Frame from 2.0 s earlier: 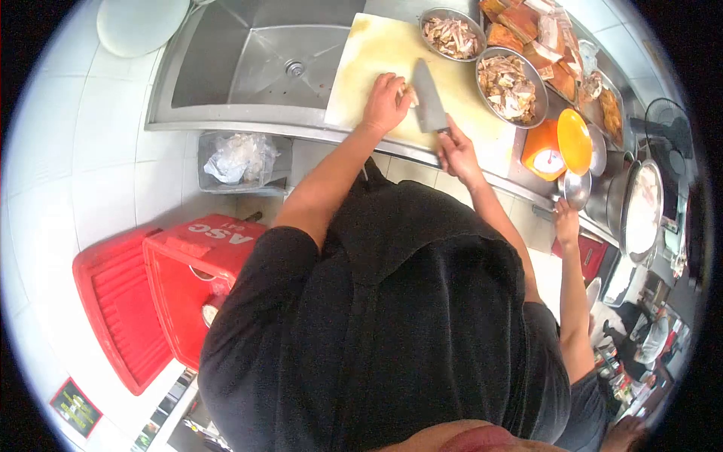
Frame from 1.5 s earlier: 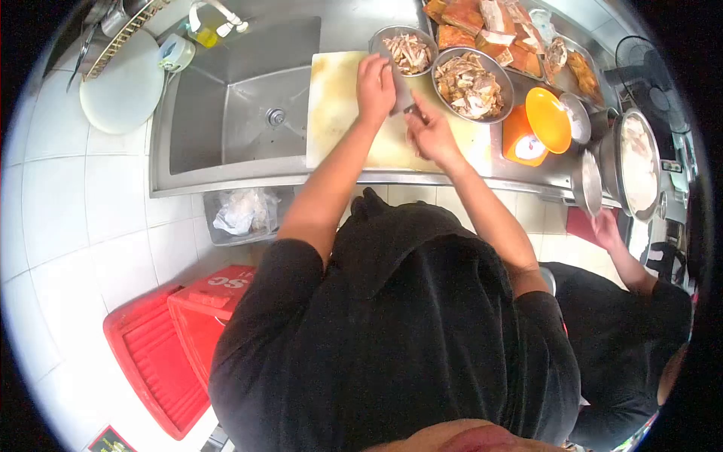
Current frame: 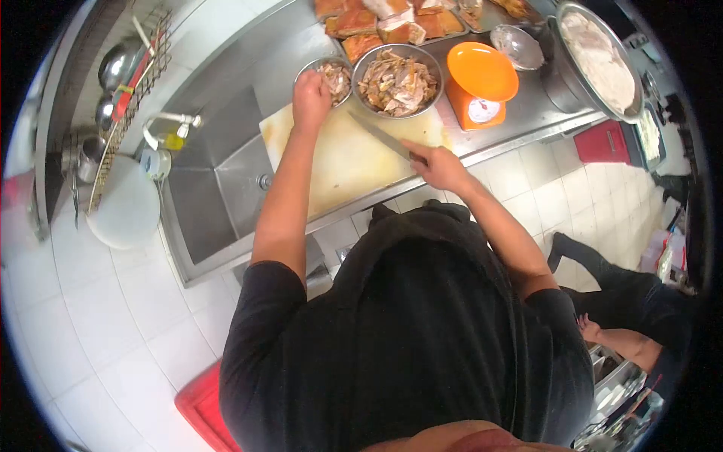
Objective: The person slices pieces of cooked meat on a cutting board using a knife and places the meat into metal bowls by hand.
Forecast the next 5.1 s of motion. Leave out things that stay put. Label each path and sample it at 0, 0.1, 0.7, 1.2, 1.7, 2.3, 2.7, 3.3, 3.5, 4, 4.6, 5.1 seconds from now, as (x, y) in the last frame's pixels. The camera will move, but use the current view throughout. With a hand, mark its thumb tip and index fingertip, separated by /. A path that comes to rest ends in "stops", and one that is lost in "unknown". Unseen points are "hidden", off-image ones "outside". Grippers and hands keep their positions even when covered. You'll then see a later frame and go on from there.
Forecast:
large kitchen knife: (387, 140) (397, 147) (396, 143) (394, 148) (394, 151) (387, 144) (371, 153) (341, 162) (340, 163) (299, 148) (302, 147) (311, 168)
cooked meat piece with brown skin: hidden hidden hidden hidden hidden (349, 147) (333, 168) stops
left hand: (325, 82)/(327, 73) (350, 82)/(352, 70) (384, 71)/(385, 68) (379, 63)/(376, 66) (378, 67)/(379, 63) (336, 145)/(331, 135) (330, 176)/(322, 172) (329, 181)/(326, 173) (336, 177)/(335, 170) (338, 175)/(338, 173) stops
right hand: (412, 164)/(400, 138) (422, 173)/(408, 148) (418, 174)/(398, 150) (420, 180)/(396, 154) (426, 183)/(401, 156) (420, 173)/(404, 147) (407, 174)/(390, 152) (375, 184)/(359, 160) (374, 185)/(357, 162) (343, 179)/(321, 160) (351, 179)/(329, 158) (350, 180)/(326, 162)

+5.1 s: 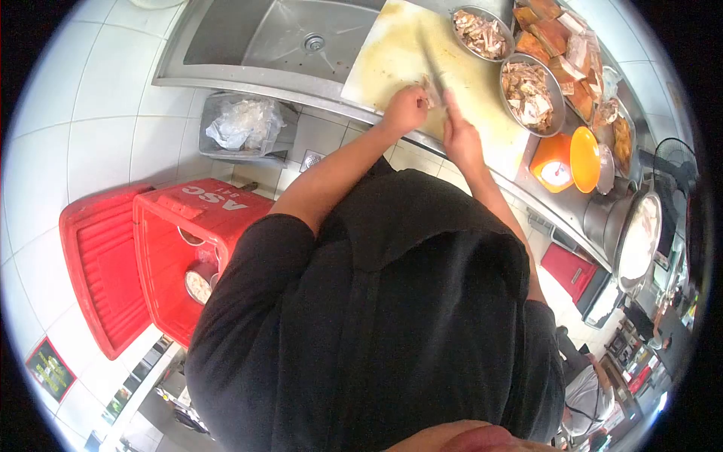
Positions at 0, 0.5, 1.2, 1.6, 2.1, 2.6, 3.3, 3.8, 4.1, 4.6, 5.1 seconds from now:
large kitchen knife: (435, 73) (447, 55) (472, 92) (444, 55) (440, 79) (429, 71) (432, 57) (410, 76) (438, 68) (422, 76) (447, 32)
left hand: (422, 100)/(423, 99) (421, 101)/(422, 99) (406, 81)/(407, 73) (405, 83)/(402, 74) (408, 93)/(404, 83) (407, 93)/(404, 84) (403, 94)/(402, 86) stops
right hand: (451, 116)/(457, 85) (455, 110)/(465, 77) (474, 131)/(487, 105) (456, 106)/(462, 75) (452, 114)/(455, 86) (447, 117)/(450, 87) (442, 105)/(451, 74) (420, 116)/(427, 87) (438, 110)/(453, 84) (438, 119)/(439, 89) (444, 76)/(456, 48)

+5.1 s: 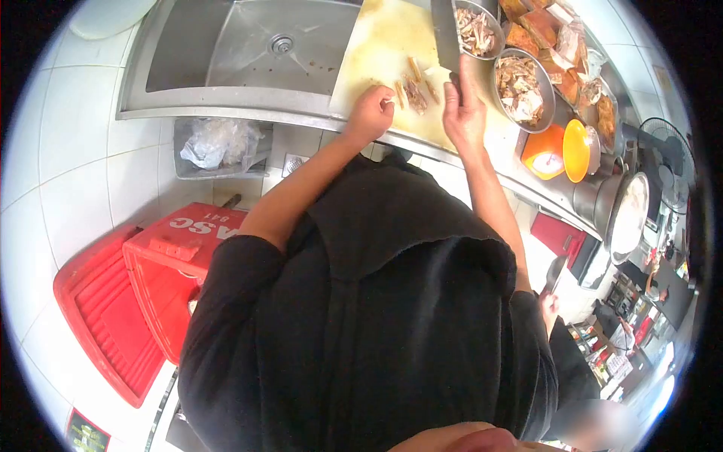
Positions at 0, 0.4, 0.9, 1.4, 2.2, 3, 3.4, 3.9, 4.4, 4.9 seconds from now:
large kitchen knife: (447, 41) (438, 44) (465, 106) (441, 98) (526, 43) (468, 101) (564, 100) (564, 100) (471, 115) (490, 126)
left hand: (391, 103)/(392, 94) (388, 103)/(389, 94) (410, 94)/(407, 75) (435, 94)/(431, 76) (503, 13)/(501, 11) (398, 42)/(397, 36) (391, 65)/(392, 53) (381, 63)/(380, 52) (466, 84)/(473, 68) (519, 89)/(528, 87)
right hand: (444, 88)/(458, 58) (449, 92)/(453, 62) (468, 144)/(478, 122) (435, 134)/(445, 116) (509, 77)/(521, 63) (467, 143)/(477, 125) (498, 158)/(511, 122) (471, 334)/(485, 317) (471, 157)/(475, 146) (484, 163)/(488, 139)

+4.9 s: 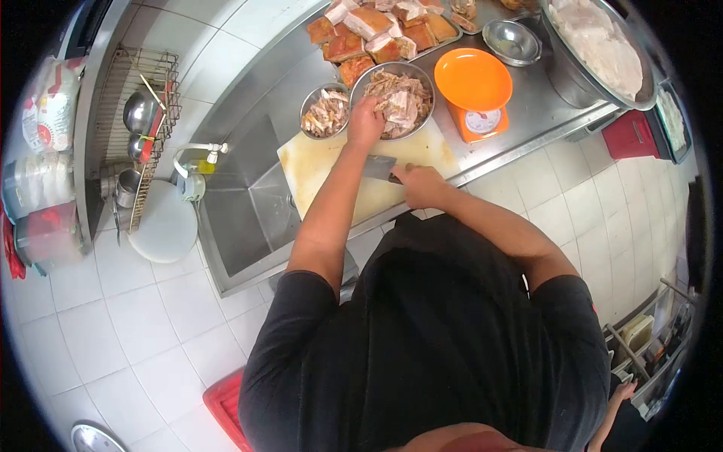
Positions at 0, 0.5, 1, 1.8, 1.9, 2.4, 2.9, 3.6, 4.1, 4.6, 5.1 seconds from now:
large kitchen knife: (381, 168) (384, 165) (358, 171) (327, 187) (324, 186) (324, 180) (319, 182) (326, 175) (327, 184) (317, 179) (300, 177)
thin pale piece of cooked meat: hidden (348, 116) (328, 190) (318, 203) (319, 203) (318, 203) (314, 202) (314, 200) (318, 206) (323, 203) (325, 196)
left hand: (377, 112)/(380, 101) (349, 116)/(350, 111) (340, 195)/(341, 188) (335, 195)/(335, 194) (334, 195)/(334, 194) (335, 195)/(334, 194) (336, 195)/(331, 190) (338, 198)/(332, 192) (340, 197)/(336, 192) (338, 190)/(337, 185) (337, 188)/(332, 185)
right hand: (410, 193)/(397, 173) (419, 185)/(410, 166) (396, 187)/(380, 164) (366, 196)/(343, 183) (365, 196)/(342, 182) (361, 195)/(341, 178) (360, 196)/(337, 183) (364, 189)/(342, 173) (365, 196)/(343, 182) (355, 196)/(335, 181) (342, 197)/(318, 181)

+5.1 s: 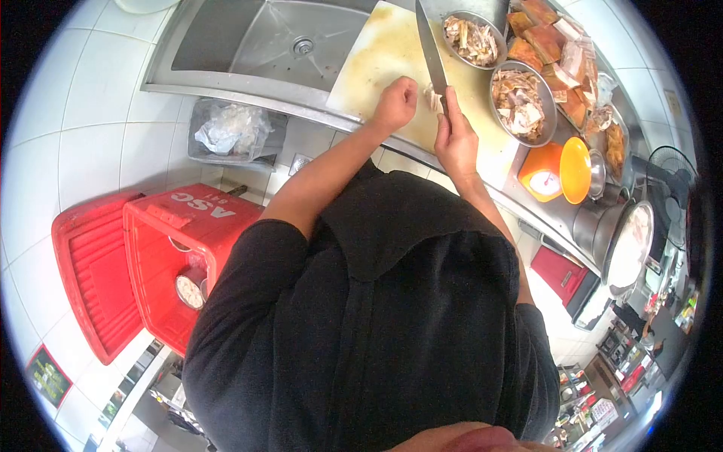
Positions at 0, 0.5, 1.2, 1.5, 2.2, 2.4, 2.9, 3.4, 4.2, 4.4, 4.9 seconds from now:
large kitchen knife: (433, 59) (436, 80) (445, 85) (453, 69) (455, 84) (449, 86) (502, 105) (513, 148) (554, 166) (552, 161) (551, 160)
left hand: (414, 92)/(414, 86) (425, 93)/(427, 87) (424, 99)/(426, 97) (424, 101)/(426, 97) (432, 97)/(428, 89) (440, 93)/(440, 84) (437, 72)/(431, 60) (506, 66)/(499, 47) (516, 90)/(517, 83) (522, 94)/(519, 83) (518, 96)/(512, 84)
right hand: (443, 118)/(452, 87) (446, 127)/(450, 100) (454, 133)/(460, 107) (457, 129)/(469, 101) (459, 130)/(468, 107) (460, 130)/(465, 107) (494, 153)/(508, 130) (501, 191)/(518, 172) (530, 199)/(549, 188) stops

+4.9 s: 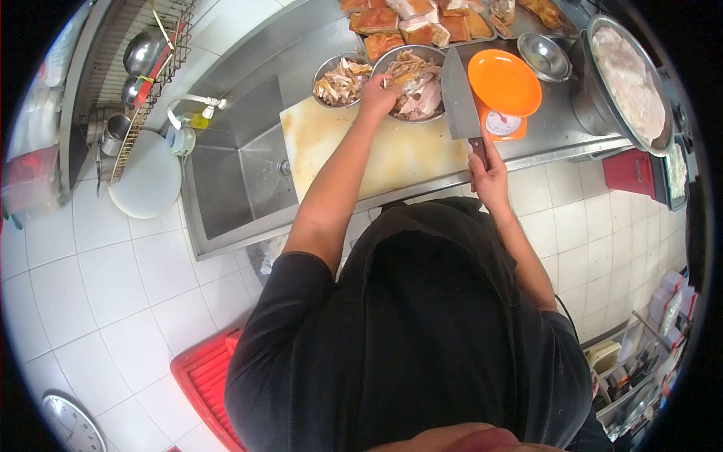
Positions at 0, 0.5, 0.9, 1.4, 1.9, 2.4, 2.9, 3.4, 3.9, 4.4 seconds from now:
large kitchen knife: (461, 106) (423, 123) (372, 148) (355, 151) (351, 152) (352, 150) (374, 160) (375, 156) (360, 140) (349, 143)
pale chunk of cooked meat: (391, 84) (365, 157) (363, 154) (362, 155) (362, 153) (365, 152) (366, 154) (359, 158) stops
left hand: (400, 86)/(391, 81) (361, 147)/(360, 154) (355, 144)/(356, 149) (355, 146)/(351, 147) (357, 145)/(352, 146) (358, 145)/(353, 147) (358, 146)/(355, 146) (349, 156)/(347, 154) stops
right hand: (471, 156)/(482, 127) (452, 163)/(450, 133) (407, 172)/(392, 149) (392, 173)/(376, 152) (384, 165)/(367, 149) (380, 159)/(364, 144) (403, 175)/(384, 154) (408, 178)/(390, 153) (392, 167)/(376, 141) (382, 166)/(365, 143)

